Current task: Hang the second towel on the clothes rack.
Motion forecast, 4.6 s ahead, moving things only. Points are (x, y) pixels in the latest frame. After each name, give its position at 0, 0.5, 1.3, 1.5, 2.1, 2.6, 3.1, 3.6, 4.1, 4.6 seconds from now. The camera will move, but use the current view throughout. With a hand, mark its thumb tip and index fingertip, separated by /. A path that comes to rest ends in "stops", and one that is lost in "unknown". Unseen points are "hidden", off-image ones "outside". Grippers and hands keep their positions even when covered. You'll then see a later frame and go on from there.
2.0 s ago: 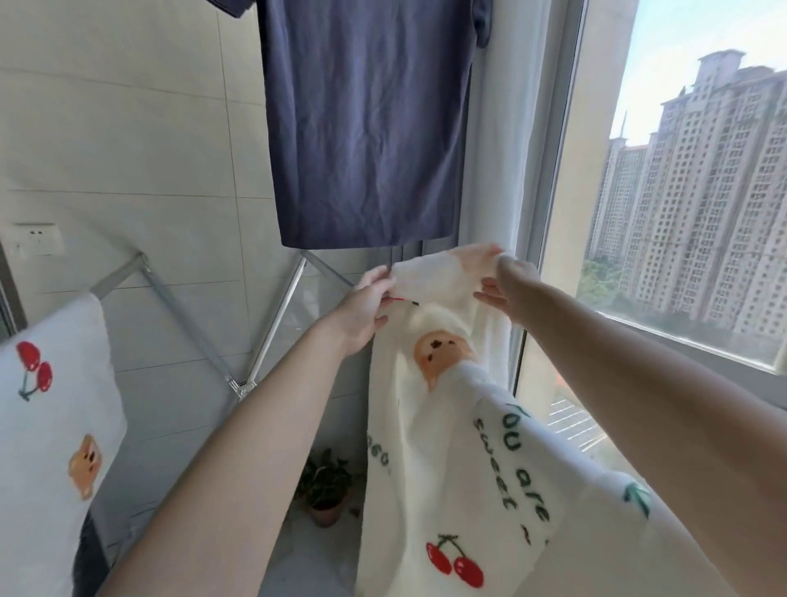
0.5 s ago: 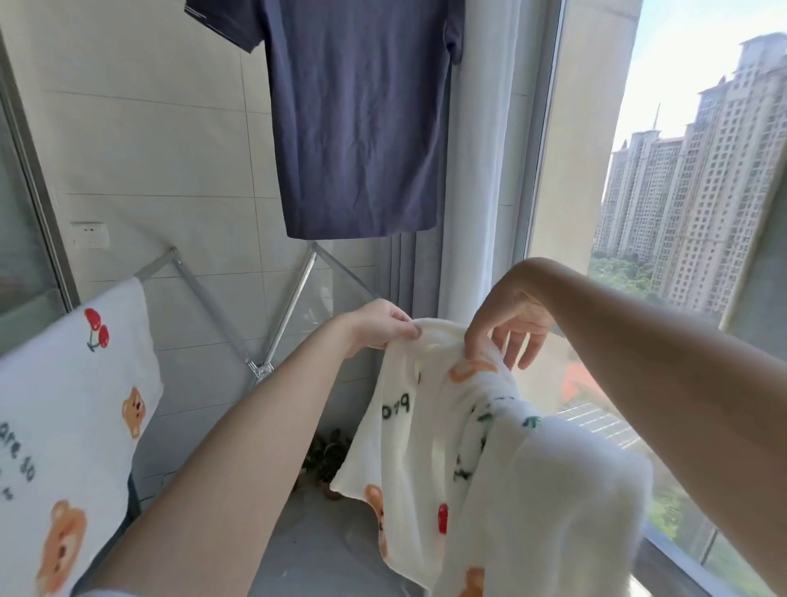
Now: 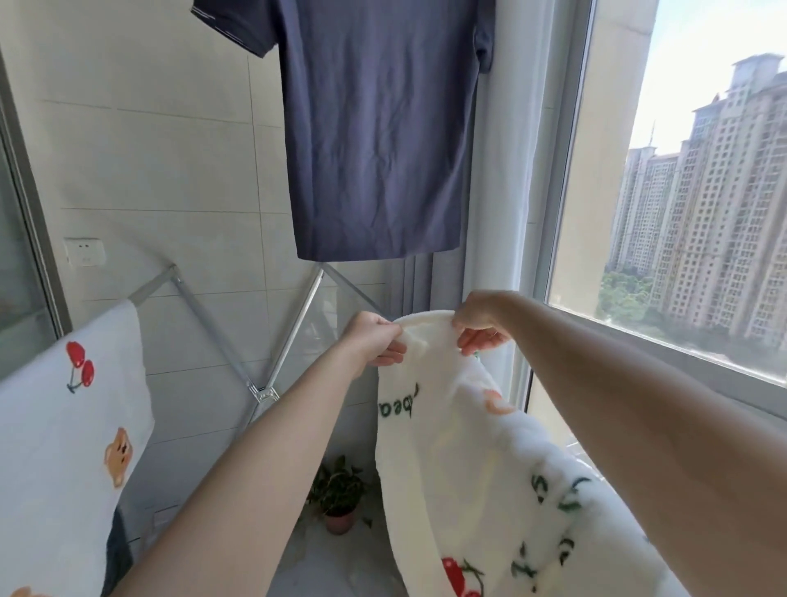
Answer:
white towel with bear and cherry print: (504, 486) (448, 442) (477, 449) (477, 447) (473, 436) (488, 440) (470, 433) (452, 418) (439, 415) (435, 437)
left hand: (396, 328)/(400, 332) (410, 324)/(388, 323) (405, 326)/(391, 328) (400, 314)/(401, 308) (365, 329)/(367, 328) (394, 315)/(380, 313) (399, 321)/(384, 320) (366, 311)/(364, 319) (388, 317)/(387, 316) (429, 343)/(441, 343)
right hand: (461, 326)/(462, 343) (405, 344)/(401, 328) (408, 357)/(412, 339) (414, 347)/(418, 346) (420, 304)/(421, 312) (418, 363)/(433, 360) (405, 364)/(419, 350) (389, 339)/(398, 320) (407, 341)/(419, 339) (424, 369)/(436, 360)

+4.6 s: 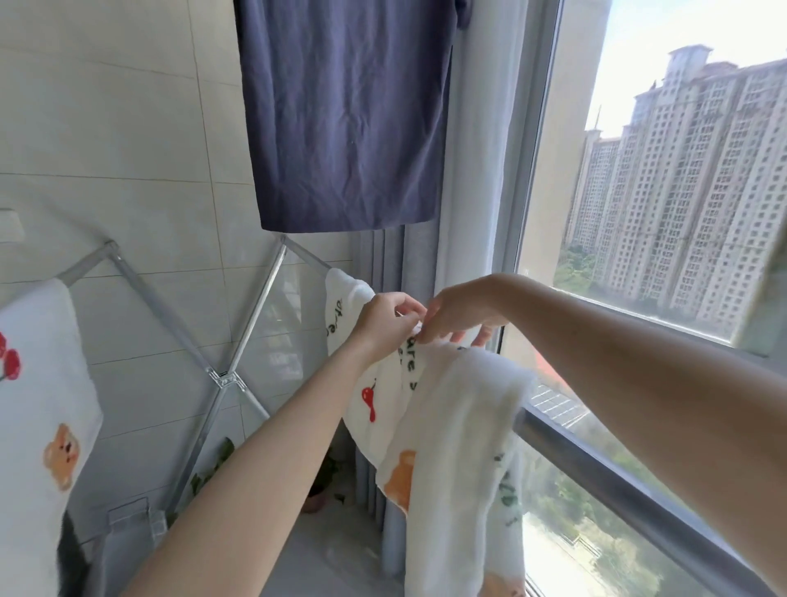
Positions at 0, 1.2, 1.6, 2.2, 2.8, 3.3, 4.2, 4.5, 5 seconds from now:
white towel with bear and cherry print: (424, 412) (567, 537) (540, 555) outside outside outside (477, 470) (448, 427) (415, 387)
left hand: (413, 316)/(427, 316) (576, 405)/(571, 403) (552, 411)/(543, 411) (532, 414)/(530, 418) (525, 403)/(504, 396) (559, 406)/(540, 404) (409, 326)/(409, 335) (372, 300)/(375, 304) (333, 284)/(342, 282)
right hand: (413, 342)/(422, 334) (768, 433)/(729, 443) outside/(757, 438) outside outside outside/(754, 547) (436, 348)/(424, 332) (400, 325)/(385, 315) (352, 299)/(355, 278)

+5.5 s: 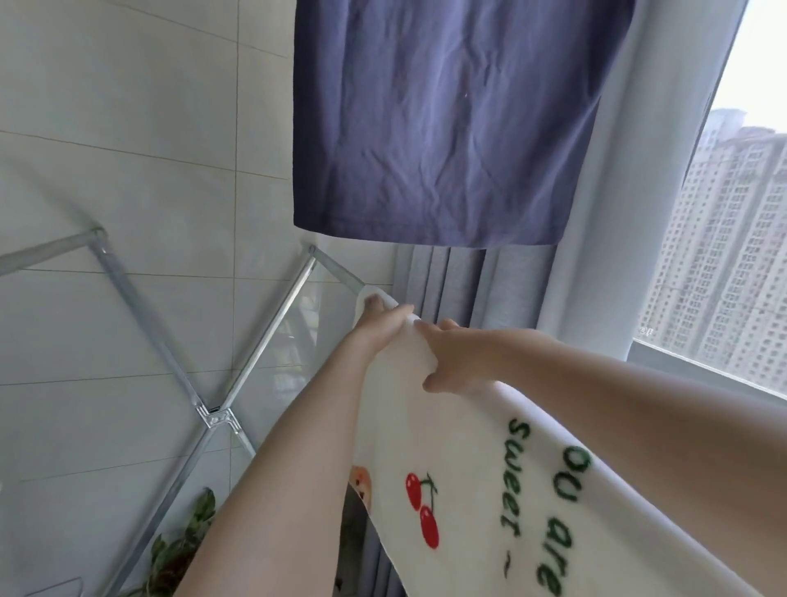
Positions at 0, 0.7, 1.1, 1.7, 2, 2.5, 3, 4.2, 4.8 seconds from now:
white towel with bear and cherry print: (523, 492) (504, 468) (505, 478) outside outside hidden hidden hidden hidden
left hand: (408, 302)/(376, 297) (408, 305)/(399, 317) (396, 305)/(387, 310) (504, 385)/(498, 372) outside/(785, 563) unknown
right hand: (429, 379)/(414, 314) (420, 370)/(418, 338) (438, 399)/(432, 324) (645, 582)/(568, 439) unknown

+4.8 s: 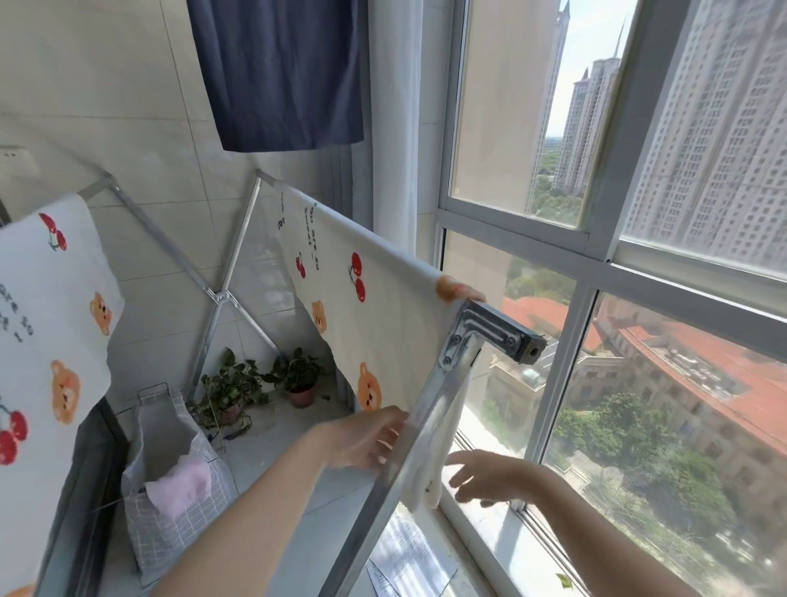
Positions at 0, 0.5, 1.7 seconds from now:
left hand: (415, 417)/(420, 441) (476, 298)/(470, 287) (441, 434)/(458, 471)
right hand: (459, 495)/(438, 465) (463, 292)/(453, 280) (434, 500)/(410, 476)

